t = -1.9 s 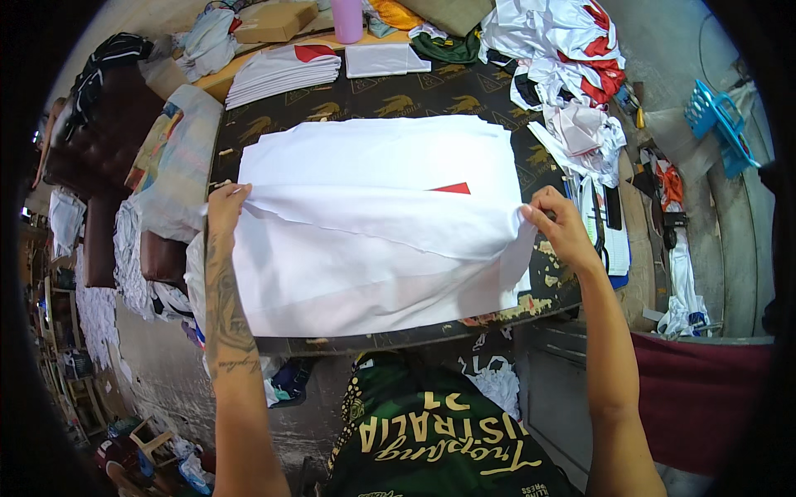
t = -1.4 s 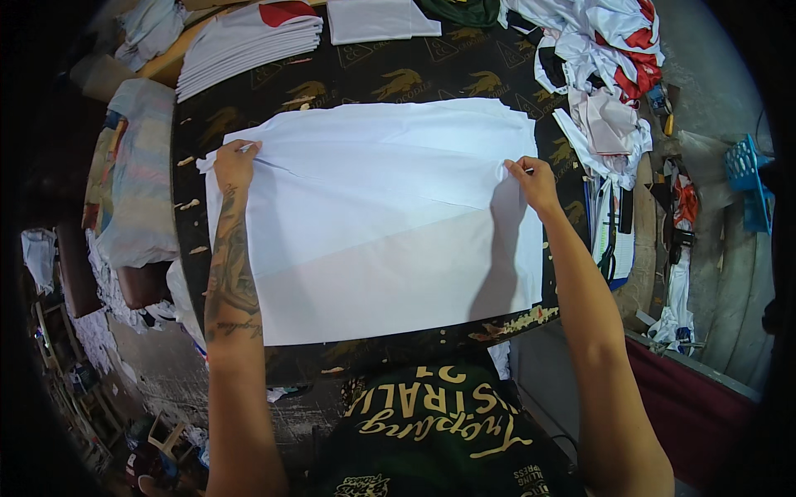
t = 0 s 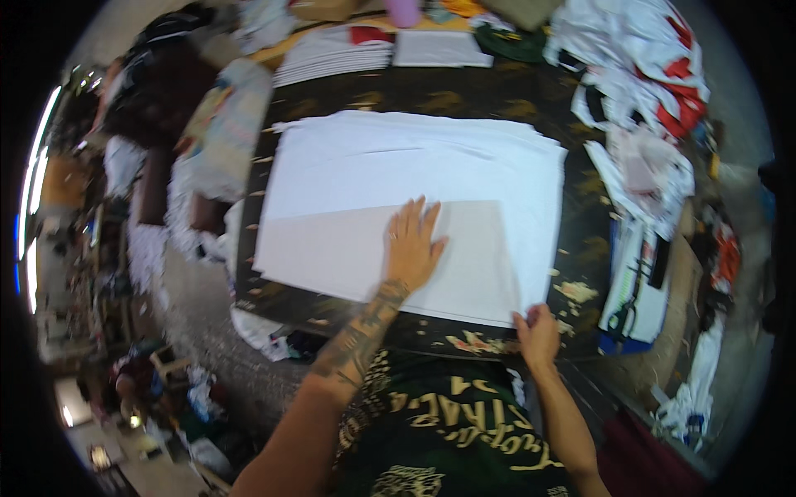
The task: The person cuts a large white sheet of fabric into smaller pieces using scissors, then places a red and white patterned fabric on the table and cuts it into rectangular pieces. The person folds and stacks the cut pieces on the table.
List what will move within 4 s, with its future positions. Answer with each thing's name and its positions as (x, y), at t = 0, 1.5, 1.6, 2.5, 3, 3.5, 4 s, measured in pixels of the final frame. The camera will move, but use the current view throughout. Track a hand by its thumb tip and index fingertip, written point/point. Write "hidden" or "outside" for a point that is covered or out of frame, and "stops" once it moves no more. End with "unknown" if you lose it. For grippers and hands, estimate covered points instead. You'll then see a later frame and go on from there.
white fabric sheet with one red panel: (404, 221) (421, 221) (424, 221) (442, 224) (431, 227) (410, 226) (388, 223)
left hand: (439, 238)/(433, 209) (414, 245)/(406, 218) (464, 240)/(469, 211) (415, 304)/(415, 293) (388, 308)/(393, 305) (282, 297)/(271, 289) (280, 286)/(275, 285)
right hand: (515, 316)/(529, 315) (523, 324)/(533, 316) (507, 324)/(514, 313) (539, 295)/(542, 312) (529, 319)/(536, 327) (555, 321)/(566, 315) (532, 297)/(532, 305)

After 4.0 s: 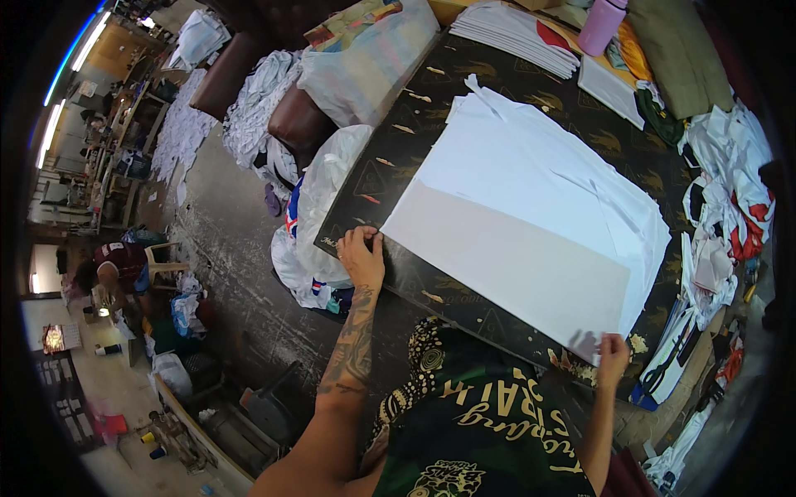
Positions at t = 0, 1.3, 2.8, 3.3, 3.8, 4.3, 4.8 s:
white fabric sheet with one red panel: (529, 224) (598, 274) (570, 252) (554, 243) (564, 240) (553, 248) (538, 254)
large green-handled scissors: (664, 357) (578, 400) (611, 353) (614, 324) (649, 301) (650, 278) (625, 263)
left hand: (377, 237)/(372, 233) (577, 356)/(583, 352) (572, 366)/(577, 362) (569, 370)/(575, 362) (602, 310)/(613, 290) stops
right hand: (605, 335)/(600, 342) (537, 426)/(541, 415) (584, 388)/(587, 402) (583, 349)/(578, 366) (651, 335)/(648, 327) (655, 310)/(667, 295) (635, 298)/(649, 281)

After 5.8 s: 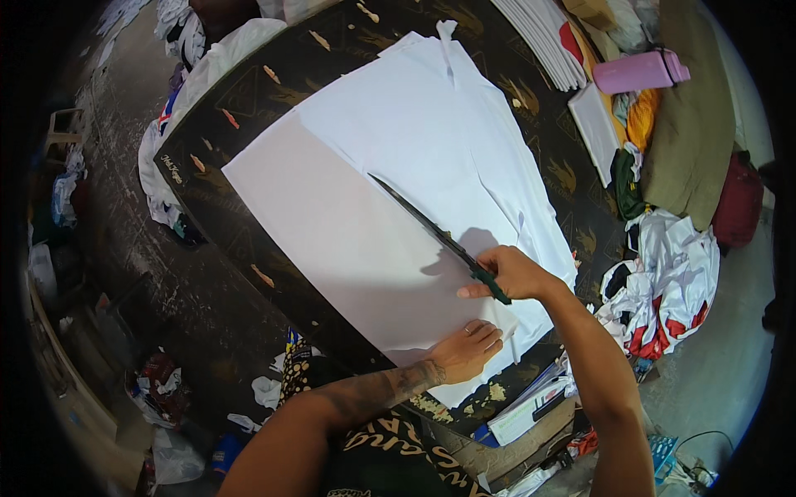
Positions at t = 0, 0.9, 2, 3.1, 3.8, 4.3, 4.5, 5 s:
white fabric sheet with one red panel: (392, 230) (398, 219) (386, 288) (407, 201) (598, 131) stops
large green-handled scissors: (450, 244) (493, 216) (532, 418) stops
white fabric sheet with two red panels: (669, 280) (669, 280) (669, 280) (669, 280) (669, 280) (674, 282) (679, 281) (585, 345)
left hand: (482, 359)/(495, 341) (419, 214)/(412, 175) (361, 316)/(355, 314) (416, 179)/(408, 144) (567, 89)/(570, 67) (495, 182)/(510, 149) (492, 178)/(506, 145) (507, 342)/(534, 313)
right hand: (455, 295)/(489, 285) (470, 259)/(493, 275) (474, 328)/(475, 319) (486, 275)/(520, 276) (470, 274)/(508, 275) (653, 298)/(649, 306) (675, 300)/(674, 303) (527, 454)/(571, 436)

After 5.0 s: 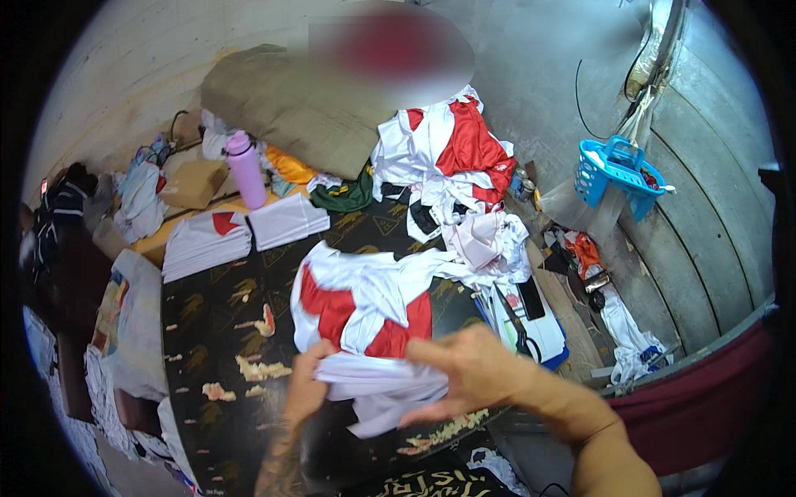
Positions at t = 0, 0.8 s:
white fabric sheet with two red panels: (371, 326) (296, 409)
left hand: (346, 386)/(334, 361) outside
right hand: (419, 408)/(421, 367) (493, 322)/(473, 288)

